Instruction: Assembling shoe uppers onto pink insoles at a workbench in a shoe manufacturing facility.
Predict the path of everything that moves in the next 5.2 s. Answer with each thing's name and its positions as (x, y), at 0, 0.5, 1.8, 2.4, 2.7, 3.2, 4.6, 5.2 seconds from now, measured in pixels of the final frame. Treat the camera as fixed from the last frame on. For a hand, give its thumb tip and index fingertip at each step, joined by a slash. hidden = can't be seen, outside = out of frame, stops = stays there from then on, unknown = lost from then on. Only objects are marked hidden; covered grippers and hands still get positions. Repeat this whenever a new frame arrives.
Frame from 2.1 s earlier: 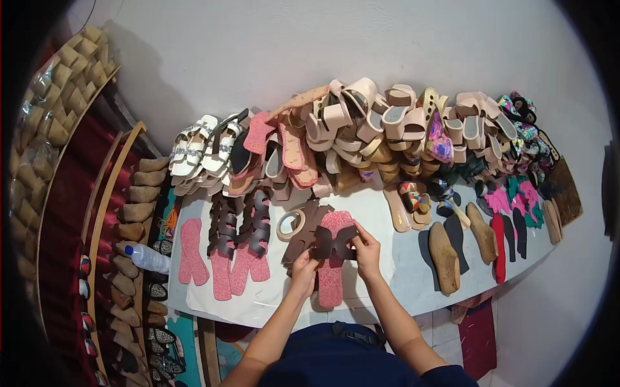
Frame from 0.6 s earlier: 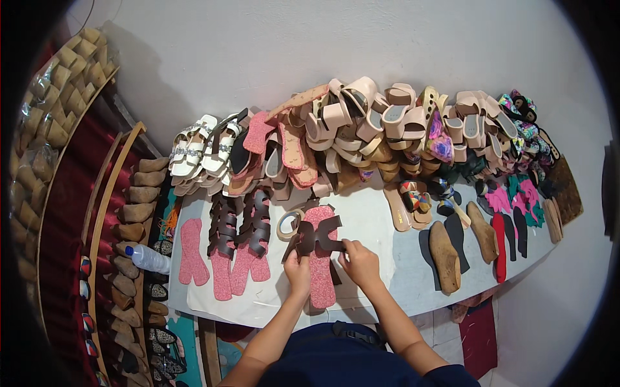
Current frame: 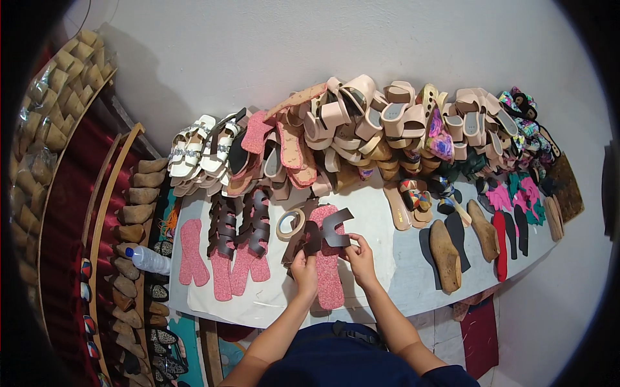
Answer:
pink insole: (327, 259) (330, 257) (342, 255) (333, 255) (334, 256) (337, 259) (297, 275) (242, 298)
dark brown H-shaped upper: (323, 233) (322, 231) (343, 234) (339, 233) (340, 235) (341, 239) (296, 254) (242, 279)
left hand: (313, 250)/(314, 245) (314, 247)/(315, 241) (328, 246)/(329, 240) (323, 245)/(323, 241) (325, 247)/(325, 244) (326, 249)/(326, 245) (289, 274)/(284, 266) (243, 303)/(242, 296)
right hand: (344, 247)/(345, 237) (346, 246)/(346, 234) (352, 247)/(353, 238) (368, 236)/(363, 213) (369, 235)/(362, 220) (365, 238)/(364, 221) (307, 288)/(304, 281) (253, 309)/(253, 304)

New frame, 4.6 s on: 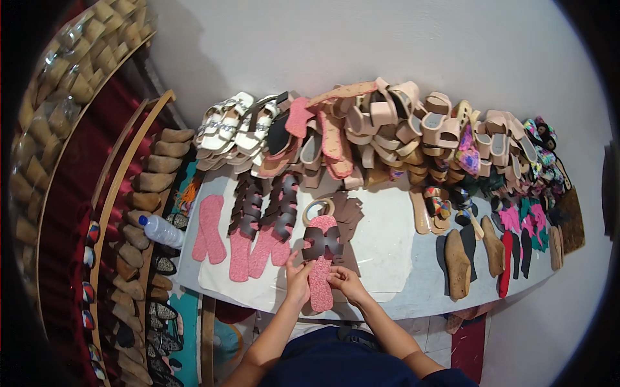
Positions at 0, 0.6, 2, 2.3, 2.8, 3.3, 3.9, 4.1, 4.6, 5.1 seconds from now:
pink insole: (321, 264) (257, 281) (258, 266) stops
dark brown H-shaped upper: (323, 243) (260, 262) (268, 247) stops
pink insole: (212, 229) (212, 229) (209, 227) (211, 226) (211, 238) (216, 234) (216, 235) (216, 238) (219, 230) (278, 220)
pink insole: (201, 237) (201, 237) (204, 232) (208, 231) (207, 240) (202, 241) (212, 243) (213, 243) (208, 245) (208, 245)
left hand: (312, 262)/(307, 254) (256, 287)/(255, 279) (212, 253)/(204, 240) (211, 246)/(204, 235) (219, 268)/(213, 258) (212, 267)/(205, 254) (217, 266)/(211, 253) (219, 269)/(214, 257) (223, 249)/(231, 244) (285, 233)/(290, 232)
right hand: (327, 278)/(324, 271) (266, 294)/(266, 288) (216, 256)/(224, 238) (216, 255)/(231, 236) (218, 268)/(233, 253) (226, 262)/(234, 253) (226, 263)/(231, 254) (227, 259)/(231, 250) (227, 269)/(233, 254) (302, 247)/(301, 242)

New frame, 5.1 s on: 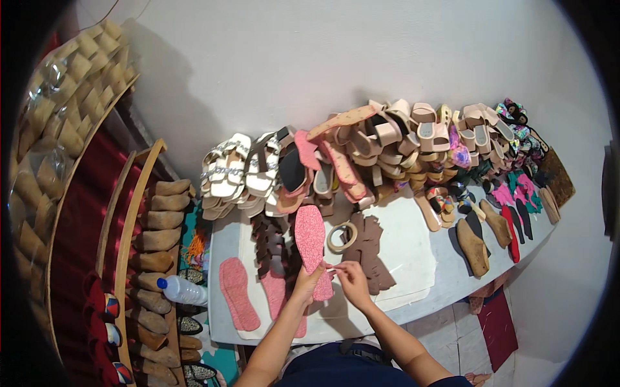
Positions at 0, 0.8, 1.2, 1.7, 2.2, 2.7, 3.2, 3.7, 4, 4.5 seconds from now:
pink insole: (313, 252) (352, 261) (367, 265) (373, 281) (367, 278) (380, 274) (384, 275) (383, 277) (380, 275) (378, 276)
dark brown H-shaped upper: hidden (392, 232) (369, 241) (374, 261) (372, 260) (382, 261) (389, 255) stops
left hand: (321, 263)/(322, 261) (342, 264)/(358, 266) (351, 265)/(374, 266) (370, 279)/(375, 274) (369, 284)/(368, 271) (377, 273)/(385, 274) (379, 274)/(387, 273) (371, 271)/(388, 274) (369, 269)/(385, 272) (366, 269)/(384, 274)
right hand: (339, 272)/(336, 267) (397, 246)/(393, 235) (384, 260)/(379, 247) (393, 249)/(387, 242) (395, 251)/(388, 249) (401, 248)/(395, 247) (409, 242)/(405, 240) (409, 242)/(406, 240) (406, 238)/(404, 236) (397, 235)/(395, 229)

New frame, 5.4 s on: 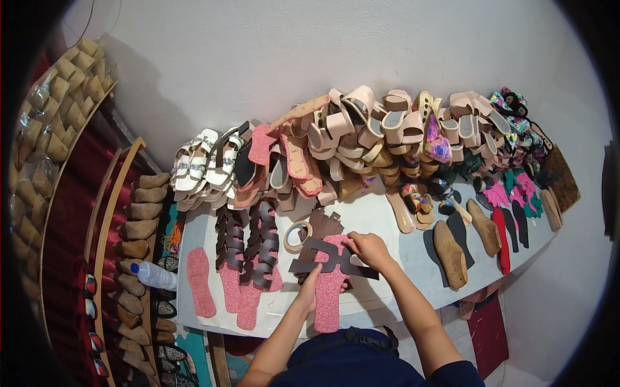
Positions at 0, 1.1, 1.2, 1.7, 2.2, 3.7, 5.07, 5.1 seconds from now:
left hand: (320, 264)/(342, 268) (323, 262)/(339, 263) (324, 263)/(338, 263) (326, 264)/(340, 265) (330, 264)/(338, 263) (332, 268)/(340, 271) (325, 266)/(326, 260) (325, 267)/(327, 261)
right hand: (346, 242)/(352, 240) (329, 245)/(316, 236) (327, 245)/(315, 235) (322, 247)/(308, 239) (327, 248)/(318, 242) (317, 254)/(333, 252) (323, 254)/(339, 253) (323, 253)/(339, 253)

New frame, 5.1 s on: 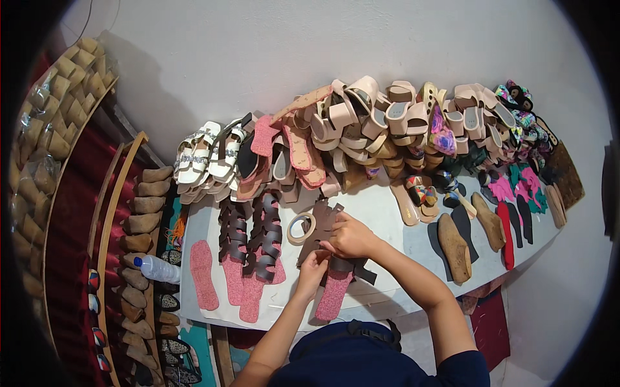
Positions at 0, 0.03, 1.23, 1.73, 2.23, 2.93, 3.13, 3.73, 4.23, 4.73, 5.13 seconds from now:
pink insole: (338, 275) (338, 275) (337, 275) (326, 268) (317, 251) (306, 257) (304, 253) (305, 257) (307, 254) (307, 250) (307, 249)
dark brown H-shaped upper: (342, 262) (342, 262) (340, 261) (335, 249) (338, 261) (347, 272) (343, 266) (336, 265) (332, 260) (334, 257) (332, 255)
left hand: (327, 258)/(329, 252) (327, 259)/(329, 253) (334, 268)/(336, 260) (317, 263)/(319, 258) (312, 263)/(313, 249) (324, 272)/(331, 258) (321, 266)/(326, 253) (321, 262)/(324, 247) (318, 261)/(314, 240) (313, 262)/(311, 235) (311, 259)/(310, 232)
right hand: (325, 246)/(341, 245) (325, 245)/(341, 245) (322, 241)/(338, 242) (344, 220)/(343, 219) (347, 235)/(343, 232) (345, 259)/(338, 248) (337, 256)/(335, 242) (337, 253)/(337, 244) (335, 249)/(334, 241) (336, 246)/(333, 236) (338, 243)/(334, 234)

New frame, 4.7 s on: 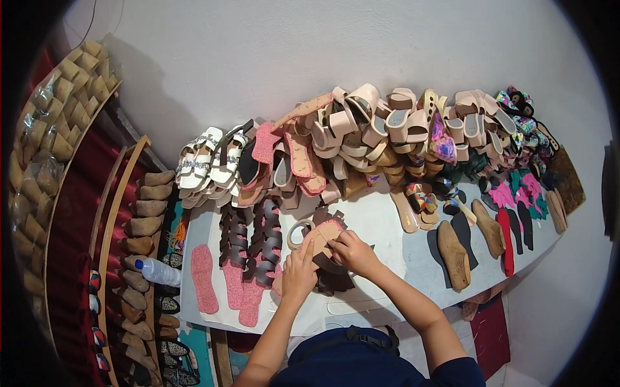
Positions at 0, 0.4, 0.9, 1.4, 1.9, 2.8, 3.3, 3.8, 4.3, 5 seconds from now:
dark brown H-shaped upper: (333, 263) (332, 261) (331, 246) (327, 252) (330, 249) (336, 246) (346, 243) (337, 245) (341, 251) (343, 250)
left hand: (312, 268)/(311, 241) (310, 265)/(310, 238) (313, 264)/(299, 237) (312, 260)/(299, 236) (309, 260)/(293, 237) (326, 262)/(309, 240) (327, 263)/(320, 242) (325, 265)/(318, 254) (328, 265)/(321, 256) (327, 267)/(326, 253)
right hand: (336, 253)/(332, 243) (337, 249)/(334, 241) (342, 245)/(335, 233) (323, 258)/(331, 247) (324, 262)/(326, 258) (336, 250)/(337, 247) (337, 256)/(329, 249) (336, 256)/(333, 246) (350, 244)/(347, 231) (353, 246)/(338, 238)

